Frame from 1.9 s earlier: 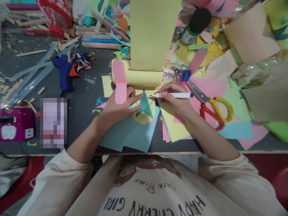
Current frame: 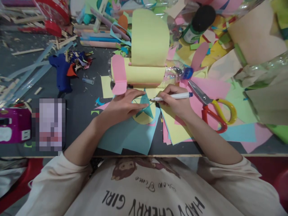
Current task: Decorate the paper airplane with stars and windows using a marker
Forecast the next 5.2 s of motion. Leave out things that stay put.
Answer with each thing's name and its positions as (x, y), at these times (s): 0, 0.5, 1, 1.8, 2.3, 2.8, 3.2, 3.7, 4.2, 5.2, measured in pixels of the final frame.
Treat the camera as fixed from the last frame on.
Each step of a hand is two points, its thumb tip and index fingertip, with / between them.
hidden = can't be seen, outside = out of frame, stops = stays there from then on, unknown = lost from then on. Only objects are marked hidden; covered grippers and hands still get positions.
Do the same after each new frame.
right hand: (156, 95)/(163, 101) (156, 98)/(162, 103) (156, 95)/(161, 101) (158, 97)/(163, 102) (159, 95)/(163, 101) (161, 94)/(165, 101) (161, 95)/(165, 101) (161, 96)/(165, 102) (161, 96)/(166, 102) (164, 95)/(169, 101)

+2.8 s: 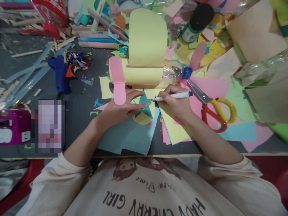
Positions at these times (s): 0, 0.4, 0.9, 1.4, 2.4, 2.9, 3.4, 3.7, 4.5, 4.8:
white marker with blue end: (173, 97) (173, 96) (172, 97) (173, 97) (175, 96) (182, 94) (181, 94) (179, 95) (159, 94) (155, 93)
yellow and pink paper-and-bottle airplane: (145, 76) (145, 76) (145, 76) (145, 76) (145, 76) (145, 70) (142, 66) (140, 67) (143, 73) (142, 73)
left hand: (137, 107)/(146, 106) (136, 107)/(146, 106) (137, 107)/(146, 106) (137, 107)/(146, 106) (137, 107)/(147, 106) (137, 106)/(146, 104) (136, 103)/(142, 85) (137, 103)/(144, 92) (140, 110)/(142, 87) (140, 108)/(141, 89)
right hand: (160, 94)/(164, 101) (160, 95)/(164, 101) (159, 96)/(163, 102) (160, 96)/(165, 102) (163, 94)/(168, 101) (179, 84)/(166, 88) (182, 84)/(162, 78) (182, 83)/(158, 84) (143, 94)/(151, 96) (138, 93)/(148, 96)

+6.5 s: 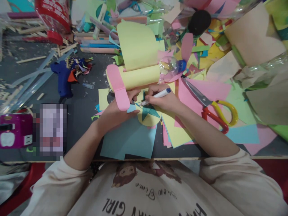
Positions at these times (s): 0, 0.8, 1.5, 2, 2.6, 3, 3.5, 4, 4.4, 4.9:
white marker with blue end: (155, 97) (156, 97) (156, 95) (158, 93) (158, 95) (157, 94) (158, 94) (158, 95) (158, 94) (159, 93)
right hand: (142, 98)/(152, 101) (143, 98)/(153, 100) (143, 97)/(152, 99) (145, 93)/(154, 97) (146, 97)/(155, 99) (144, 94)/(153, 98) (147, 94)/(153, 97) (147, 96)/(155, 98) (147, 93)/(153, 97) (147, 93)/(154, 97)

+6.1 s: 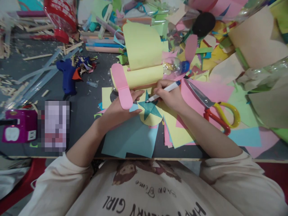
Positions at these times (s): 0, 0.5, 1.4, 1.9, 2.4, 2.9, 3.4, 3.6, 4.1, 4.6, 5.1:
white marker with blue end: (163, 92) (213, 48) (183, 59) (209, 66) (262, 58) (179, 89) (173, 92) (173, 92) (178, 89) (175, 90) (175, 92)
yellow and pink paper-and-bottle airplane: (146, 77) (145, 73) (145, 65) (154, 75) (159, 83) (159, 85) stops
left hand: (140, 109)/(145, 93) (134, 98)/(137, 93) (118, 85)/(115, 70) (118, 86)/(121, 75) (128, 90)/(132, 81) (130, 92)/(134, 84) stops
right hand: (153, 92)/(159, 96) (191, 54)/(187, 45) (165, 78)/(166, 56) (186, 88)/(182, 65) (203, 62)/(198, 67) (153, 88)/(158, 91) (151, 87)/(155, 94) (151, 88)/(155, 95) (152, 86)/(158, 94) (151, 86)/(158, 94) (150, 90)/(158, 96)

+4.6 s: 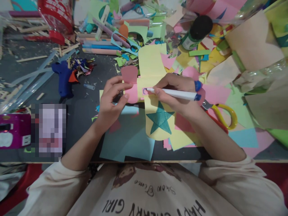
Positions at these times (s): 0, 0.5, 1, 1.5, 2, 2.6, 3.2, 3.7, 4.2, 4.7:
white marker with blue end: (174, 94) (174, 95) (172, 94) (174, 93) (174, 94) (174, 94) (182, 91) (178, 93) (181, 90) (181, 92)
right hand: (149, 90)/(157, 97) (148, 93)/(157, 100) (148, 92)/(154, 98) (151, 90)/(157, 97) (151, 91)/(157, 98) (150, 91)/(158, 100) (155, 88)/(163, 94) (154, 90)/(162, 98) (155, 87)/(162, 94) (154, 90)/(168, 97)

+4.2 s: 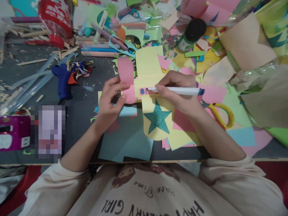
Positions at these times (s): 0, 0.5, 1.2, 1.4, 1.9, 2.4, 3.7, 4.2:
right hand: (152, 88)/(159, 95) (151, 91)/(165, 97) (152, 89)/(162, 97) (152, 91)/(162, 98) (152, 90)/(161, 97) (153, 89)/(161, 97) (152, 92)/(160, 95) (152, 97)/(161, 99)

